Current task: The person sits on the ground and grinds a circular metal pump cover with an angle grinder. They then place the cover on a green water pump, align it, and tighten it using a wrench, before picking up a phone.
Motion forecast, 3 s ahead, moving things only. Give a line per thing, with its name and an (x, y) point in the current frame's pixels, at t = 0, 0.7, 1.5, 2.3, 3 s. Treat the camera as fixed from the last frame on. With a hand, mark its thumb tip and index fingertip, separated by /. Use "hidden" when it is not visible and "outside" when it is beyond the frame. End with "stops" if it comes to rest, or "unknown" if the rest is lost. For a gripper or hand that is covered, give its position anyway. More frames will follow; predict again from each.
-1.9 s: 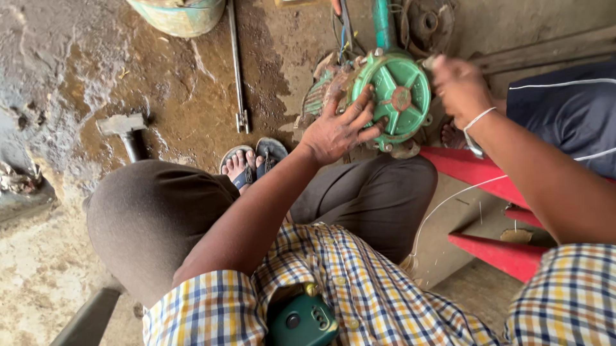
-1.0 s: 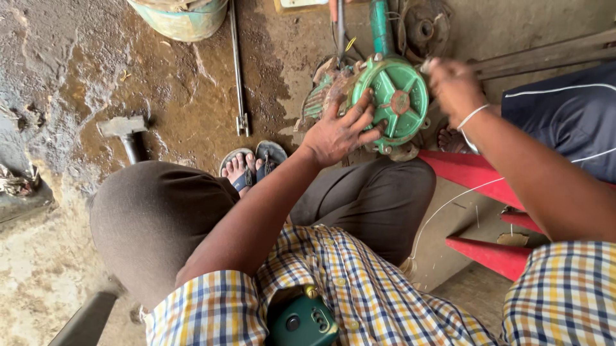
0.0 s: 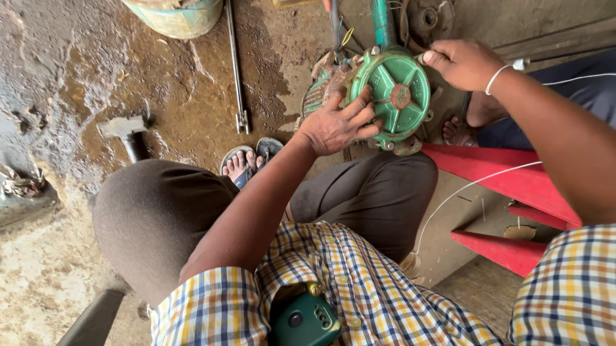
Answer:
steel wrench: (472, 62) (370, 35) (404, 36) (398, 25) (360, 31)
left hand: (358, 130)/(378, 119) (375, 138)/(391, 124) (398, 131)/(411, 117) (401, 139)/(408, 127) (372, 118)/(361, 97)
right hand: (427, 55)/(434, 57) (373, 58)/(375, 52) (392, 51)/(403, 37) (389, 61)/(388, 47) (371, 76)/(366, 64)

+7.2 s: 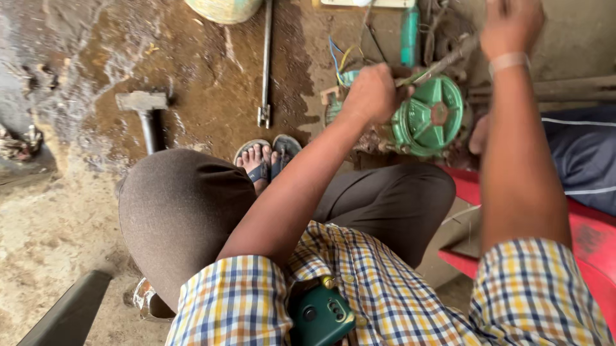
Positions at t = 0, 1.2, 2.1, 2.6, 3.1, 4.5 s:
green water pump: (404, 113) (393, 120) (407, 116) (429, 136) stops
steel wrench: (441, 64) (409, 60) (423, 131) (425, 154) (448, 100) (462, 131)
smartphone in green case: (320, 315) (320, 315) (320, 315) (320, 315) (320, 315) (280, 235)
left hand: (408, 82)/(402, 72) (415, 93)/(404, 80) (400, 85)/(395, 77) (417, 128)/(398, 120) (218, 302)/(231, 255) (252, 211)/(316, 215)

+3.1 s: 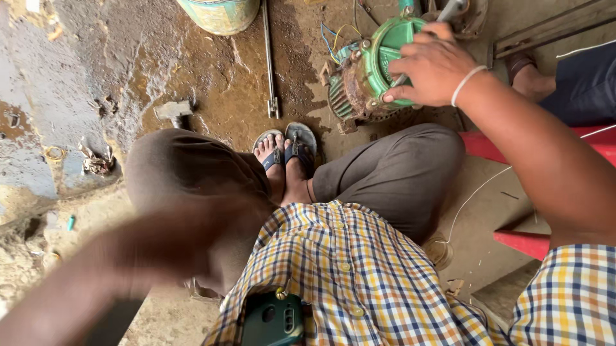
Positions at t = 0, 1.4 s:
steel wrench: (426, 43) (456, 75)
smartphone in green case: (273, 320) (280, 204)
left hand: (207, 240)/(222, 207) (235, 167)/(299, 170)
right hand: (387, 101)/(400, 79) (390, 102)/(408, 89)

